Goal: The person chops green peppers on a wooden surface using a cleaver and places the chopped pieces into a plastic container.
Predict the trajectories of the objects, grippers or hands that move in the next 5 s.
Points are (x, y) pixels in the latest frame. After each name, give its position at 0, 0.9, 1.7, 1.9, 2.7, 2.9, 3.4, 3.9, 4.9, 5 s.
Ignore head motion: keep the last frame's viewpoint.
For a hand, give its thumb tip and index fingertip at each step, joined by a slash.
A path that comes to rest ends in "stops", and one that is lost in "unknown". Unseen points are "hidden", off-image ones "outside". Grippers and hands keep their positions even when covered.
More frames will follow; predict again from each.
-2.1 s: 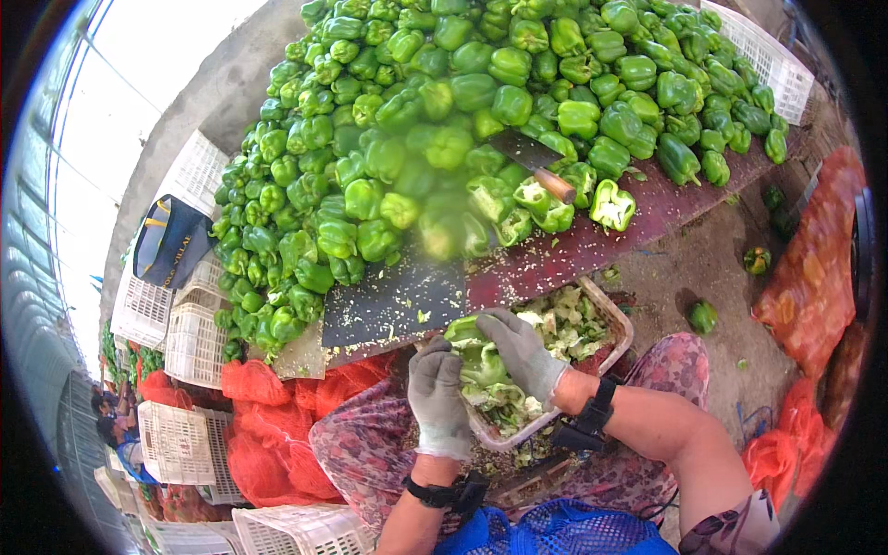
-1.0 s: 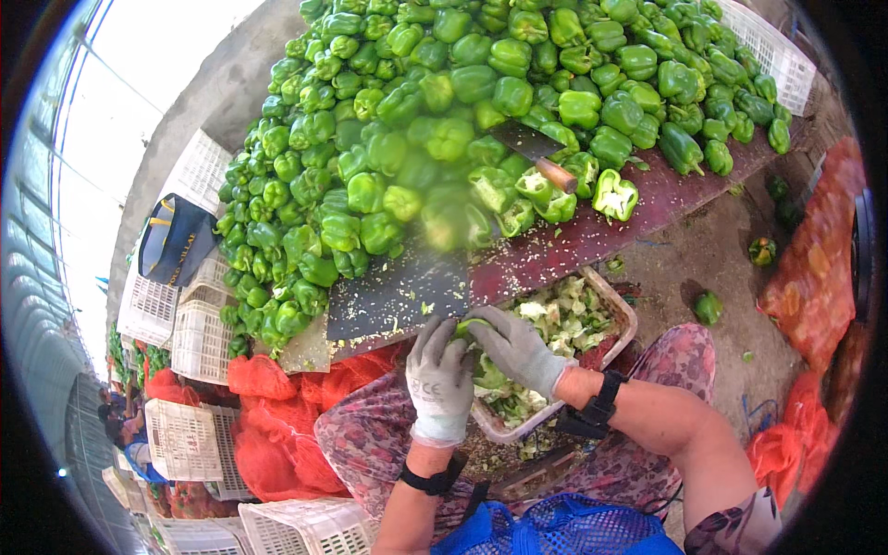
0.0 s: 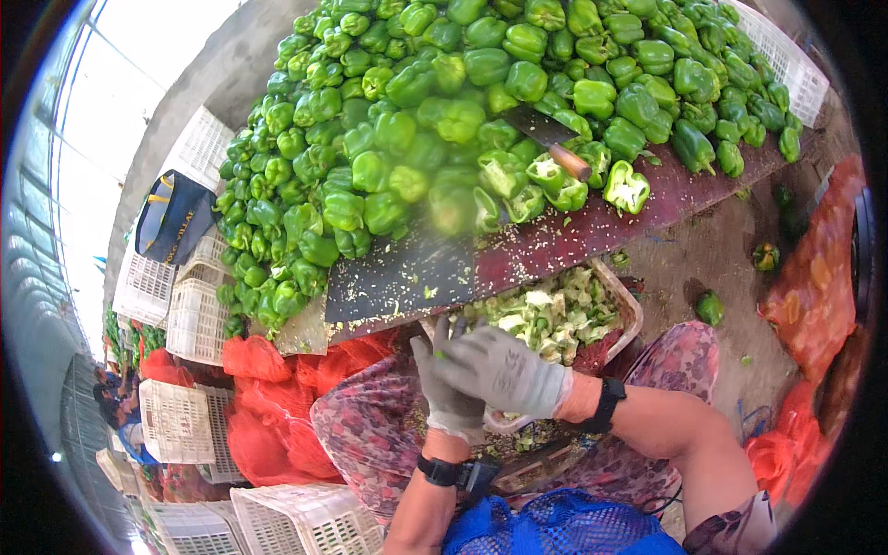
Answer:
green pepper half: (444, 355) (318, 422) (428, 398) (331, 415) hidden hidden hidden hidden hidden hidden
large cut green pepper with stem: (451, 210) (451, 210) (451, 210) (451, 210) (451, 210) (449, 207) (447, 233) (476, 307) (464, 336) (458, 342)
left hand: (410, 341)/(449, 314) (338, 427)/(325, 409) (444, 413)/(420, 389) (336, 430)/(315, 415) (414, 308)/(397, 275) (459, 257)/(444, 226) (428, 235)/(426, 234) (486, 344)/(456, 304) (500, 339)/(473, 317) unknown
right hand: (468, 364)/(441, 336) (458, 341)/(452, 324) (442, 406)/(453, 390) (455, 357)/(456, 354) (484, 353)/(477, 318) (487, 354)/(487, 324) (483, 329)/(487, 301) (487, 275)/(461, 282) (478, 302)/(469, 305) (477, 303)/(468, 307)

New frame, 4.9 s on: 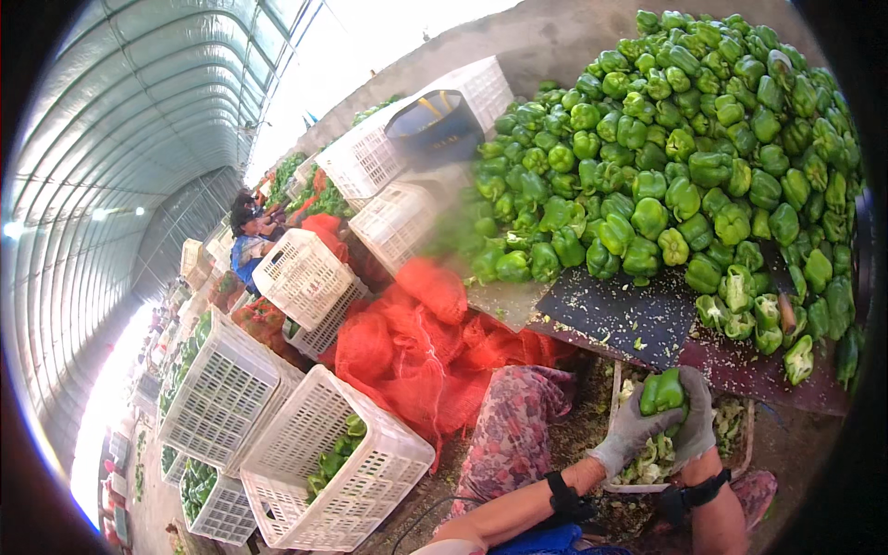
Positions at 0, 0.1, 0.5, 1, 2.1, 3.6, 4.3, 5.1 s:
large cut green pepper with stem: (662, 393) (660, 394) (653, 414) (654, 406) (649, 414) (643, 406) (648, 439) (702, 392)
right hand: (689, 374)/(676, 373) (689, 374)/(676, 373) (675, 385)/(658, 384) (675, 381)/(660, 383) (659, 377)/(641, 386) (635, 423)/(650, 400) (645, 404)/(638, 403) (719, 358)/(704, 358)

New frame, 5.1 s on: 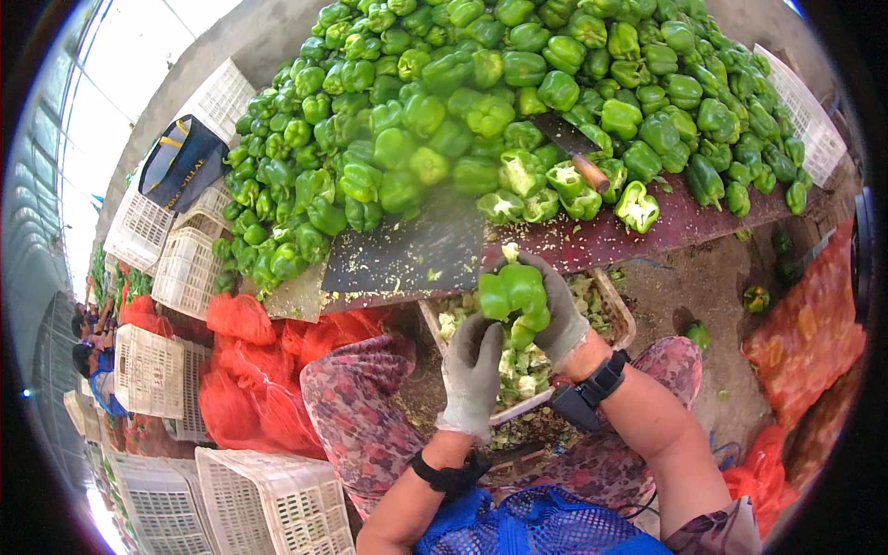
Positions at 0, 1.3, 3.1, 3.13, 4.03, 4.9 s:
large cut green pepper with stem: (513, 298) (474, 339) (465, 345) (466, 345) (483, 338) (454, 361)
left hand: (492, 332)/(485, 315) (466, 343)/(434, 308) (478, 345)/(446, 312) (477, 345)/(444, 312) (412, 346)/(417, 340) (449, 364)/(429, 340)
right hand: (518, 254)/(500, 262) (483, 299)/(462, 295) (475, 311)/(455, 301) (472, 313)/(453, 302) (500, 301)/(464, 293) (470, 312)/(461, 298)

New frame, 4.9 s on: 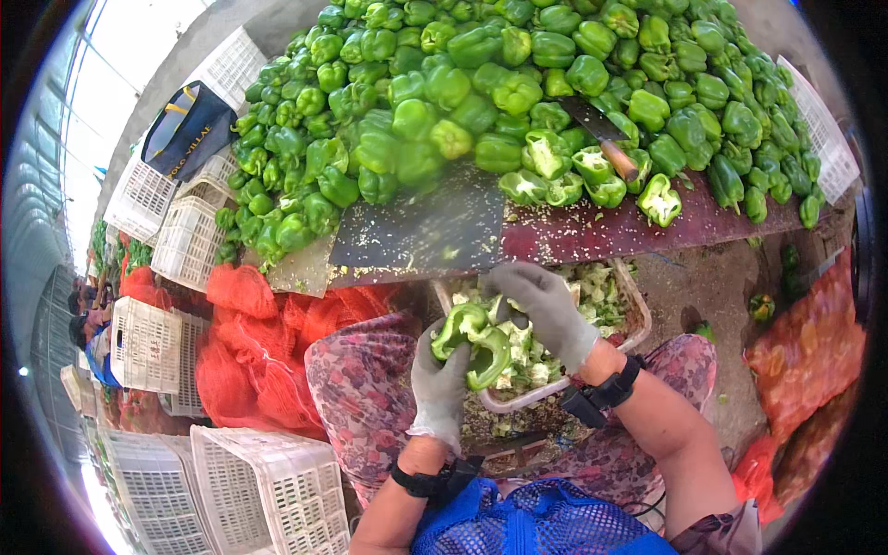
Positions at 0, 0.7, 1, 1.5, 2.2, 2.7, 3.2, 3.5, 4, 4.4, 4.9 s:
large cut green pepper with stem: (472, 344) (468, 343) (495, 361) (483, 389) hidden hidden hidden hidden hidden hidden hidden
small green pepper half: (523, 187) (523, 187) (523, 187) (523, 187) (523, 187) (523, 187) (526, 200) (534, 233) (521, 309) (518, 300) (518, 280)
left hand: (466, 347)/(446, 320) (458, 346)/(441, 322) (485, 358)/(475, 326) (476, 371)/(472, 345) (197, 452)/(180, 447) (482, 221)/(476, 197) (524, 223)/(512, 197) (536, 262)/(526, 235) (519, 341)/(509, 304) (505, 324)/(485, 306) (493, 303)/(503, 295)
right hand: (497, 293)/(486, 277) (498, 289)/(501, 279) (494, 288)/(479, 277) (467, 342)/(442, 336) (465, 287)/(439, 312) (499, 286)/(477, 290) (539, 251)/(518, 255) (561, 240)/(556, 222) (504, 323)/(491, 283) (515, 291)/(501, 273) (531, 257)/(514, 232)

